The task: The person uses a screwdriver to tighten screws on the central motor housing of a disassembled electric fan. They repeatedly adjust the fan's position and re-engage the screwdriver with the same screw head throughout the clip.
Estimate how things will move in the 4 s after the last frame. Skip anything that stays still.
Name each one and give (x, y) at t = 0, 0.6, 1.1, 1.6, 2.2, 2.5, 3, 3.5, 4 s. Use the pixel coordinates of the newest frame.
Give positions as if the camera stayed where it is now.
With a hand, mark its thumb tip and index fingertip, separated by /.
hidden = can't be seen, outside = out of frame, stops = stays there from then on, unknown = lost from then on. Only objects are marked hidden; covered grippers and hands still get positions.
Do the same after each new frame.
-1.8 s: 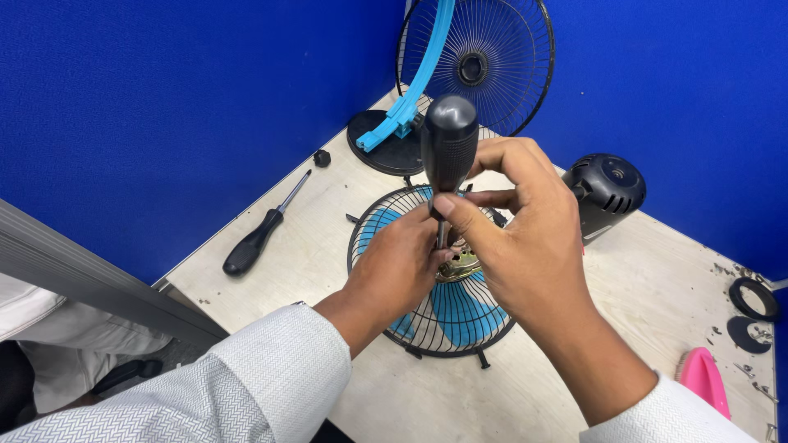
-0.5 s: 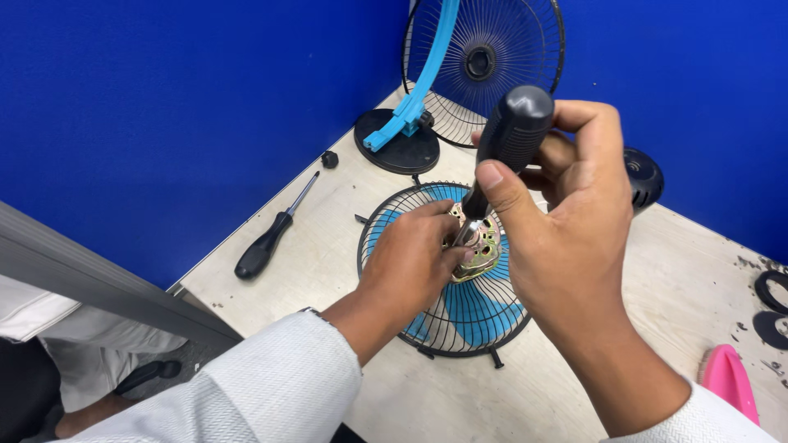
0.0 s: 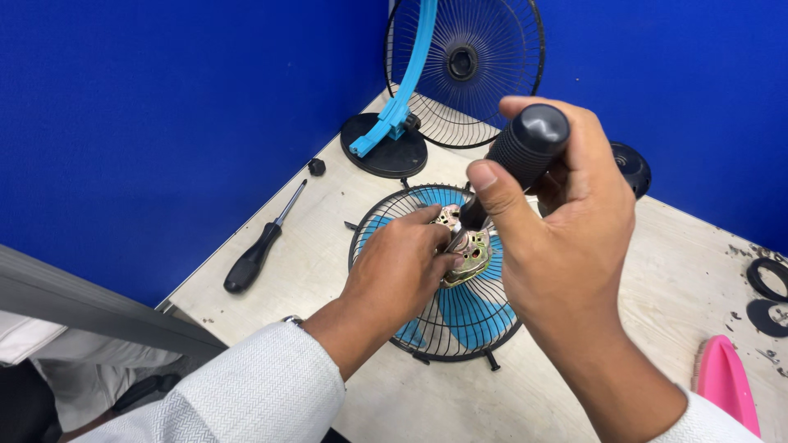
large black ribbed-handle screwdriver: (510, 166) (476, 160) (477, 161) (467, 155) (473, 159) (476, 153) (486, 150) (474, 145) (489, 153)
left hand: (460, 261)/(449, 250) (458, 265)/(452, 247) (458, 261)/(451, 243) (457, 260)/(452, 239) (457, 260)/(450, 243) (457, 265)/(448, 235) (447, 264)/(449, 239) (445, 264)/(447, 241) (449, 264)/(448, 233)
right hand: (466, 160)/(510, 108) (459, 165)/(491, 79) (448, 171)/(498, 103) (461, 166)/(473, 111) (470, 177)/(493, 111) (458, 162)/(481, 106) (464, 167)/(499, 100) (465, 169)/(492, 125) (465, 161)/(494, 109)

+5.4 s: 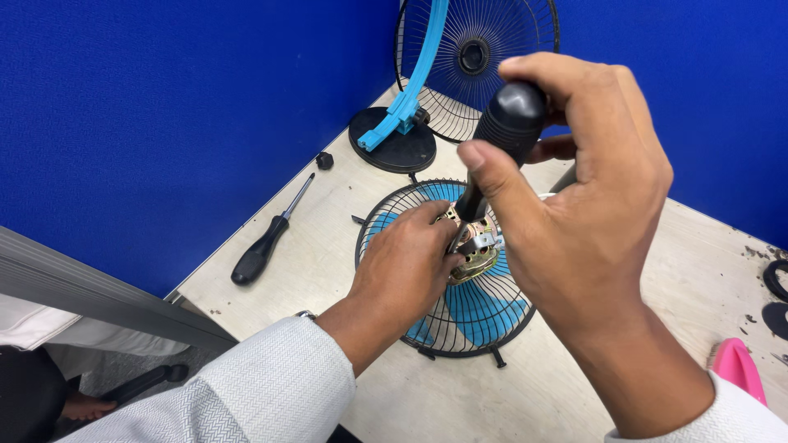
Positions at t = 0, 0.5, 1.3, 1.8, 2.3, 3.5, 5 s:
large black ribbed-handle screwdriver: (496, 150) (494, 141) (485, 147) (481, 151) (481, 159) (474, 151) (486, 165)
left hand: (457, 261)/(453, 233) (455, 262)/(449, 238) (455, 263)/(453, 231) (456, 261)/(451, 239) (453, 265)/(454, 239) (453, 266)/(448, 255) (456, 267)/(448, 262)
right hand: (466, 137)/(507, 72) (481, 139)/(511, 63) (496, 139)/(487, 80) (488, 145)/(496, 68) (499, 150)/(492, 87) (487, 161)/(492, 86) (508, 151)/(483, 96)

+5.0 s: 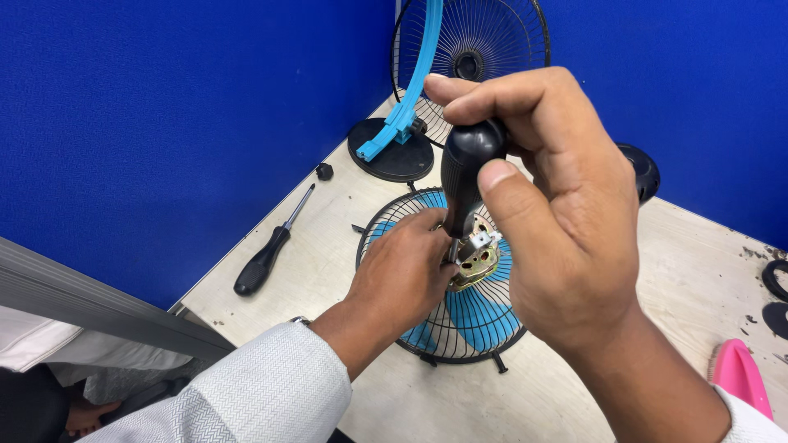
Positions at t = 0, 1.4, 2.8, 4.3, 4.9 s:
large black ribbed-handle screwdriver: (467, 175) (468, 168) (457, 168) (434, 174) (436, 176)
right hand: (488, 161)/(461, 108) (482, 164)/(460, 98) (430, 160)/(460, 112) (450, 162)/(433, 99) (444, 151)/(445, 97)

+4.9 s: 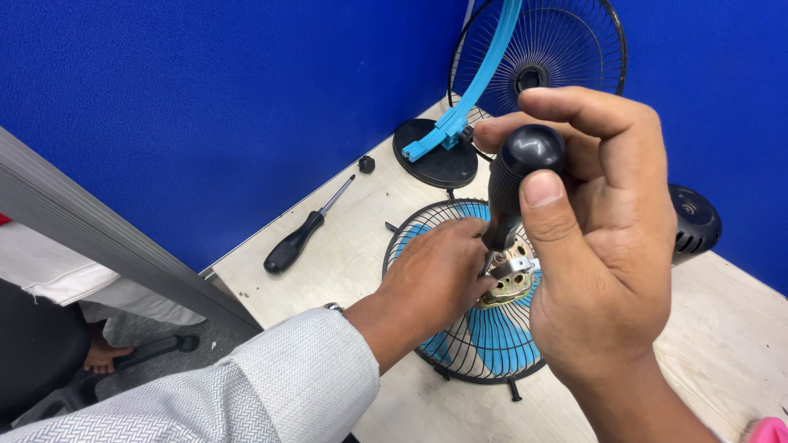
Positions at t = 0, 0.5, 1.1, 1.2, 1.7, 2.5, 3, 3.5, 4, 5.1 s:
large black ribbed-handle screwdriver: (515, 187) (516, 167) (359, 164) (330, 178) (338, 196) (386, 221) (388, 216) (396, 214) (460, 239) (399, 225)
bent metal bracket: (513, 266) (513, 266) (513, 266) (513, 266) (513, 266) (513, 266) (549, 378) outside outside outside
left hand: (491, 292)/(472, 285) (498, 266)/(485, 247) (483, 237)/(467, 239) (472, 245)/(458, 243) (481, 273)/(468, 273) (506, 320)/(495, 311) (501, 328)/(493, 323) (527, 331)/(513, 327) (582, 354)/(565, 348) (541, 318)/(533, 316)
right hand: (531, 164)/(539, 110) (541, 160)/(575, 65) (607, 299)/(607, 272) (598, 328)/(600, 305) (580, 380)/(579, 360) outside/(546, 428) (494, 422)/(502, 396) outside (573, 339)/(534, 331) (668, 393)/(666, 386)

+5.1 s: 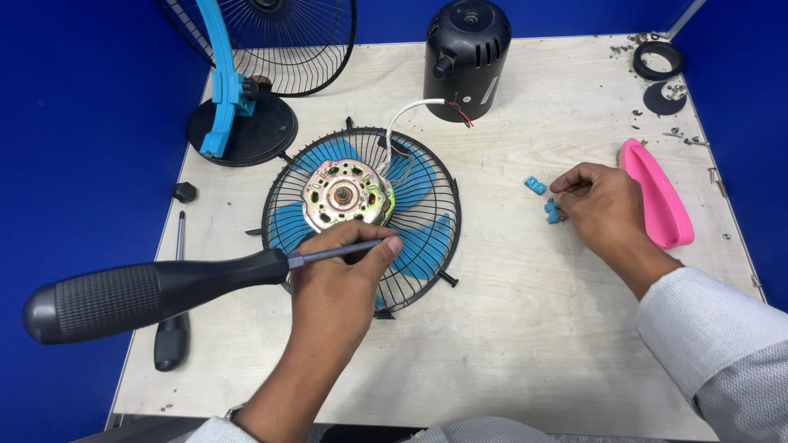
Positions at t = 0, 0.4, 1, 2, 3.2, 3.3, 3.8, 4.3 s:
large black ribbed-handle screwdriver: (191, 284) (194, 264) (516, 147) (454, 127) (389, 92) (376, 83) (370, 105) (359, 100)
fan motor with grille and blue blades: (348, 203) (348, 203) (345, 202) (341, 204) (308, 224) (308, 224) (337, 209) (352, 202)
left hand: (400, 247)/(397, 247) (384, 255)/(376, 259) (381, 227)/(309, 145) (379, 242)/(331, 147) (394, 145)/(393, 105) (393, 140)/(390, 111) (406, 191)/(393, 163) (395, 218)/(350, 148)
right hand: (562, 197)/(558, 191) (571, 181)/(561, 172) (438, 190)/(439, 164) (400, 181)/(399, 152) (420, 71)/(395, 38) (361, 69)/(367, 13) (354, 65)/(357, 31) (347, 43)/(373, 3)

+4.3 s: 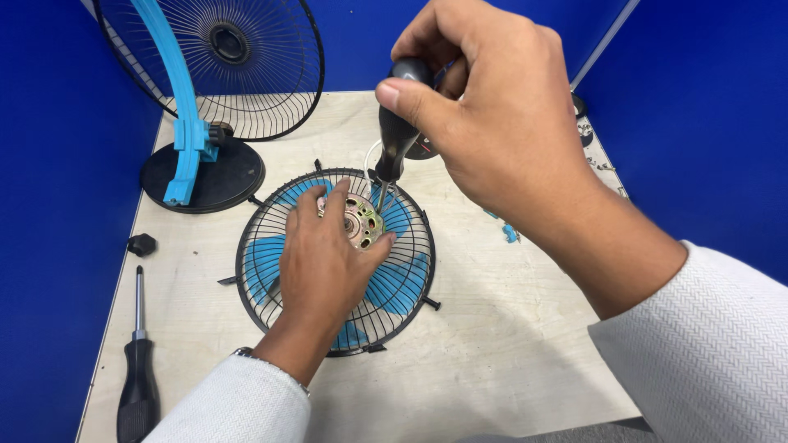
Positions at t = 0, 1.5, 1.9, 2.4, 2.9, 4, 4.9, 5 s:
large black ribbed-handle screwdriver: (398, 129) (419, 144) (419, 154) (405, 152) (400, 158) (407, 157) (418, 152) (417, 146)
left hand: (391, 244)/(342, 185) (381, 265)/(371, 199) (389, 266)/(371, 200) (394, 222)/(396, 219) (404, 230)/(393, 221) (404, 231)/(400, 218) (391, 250)/(358, 182) (393, 260)/(349, 179)
right hand: (390, 86)/(412, 58) (410, 113)/(402, 65) (407, 126)/(389, 58) (403, 142)/(385, 100) (385, 134)/(391, 87) (420, 149)/(381, 82) (398, 147)/(380, 92) (389, 144)/(392, 90)

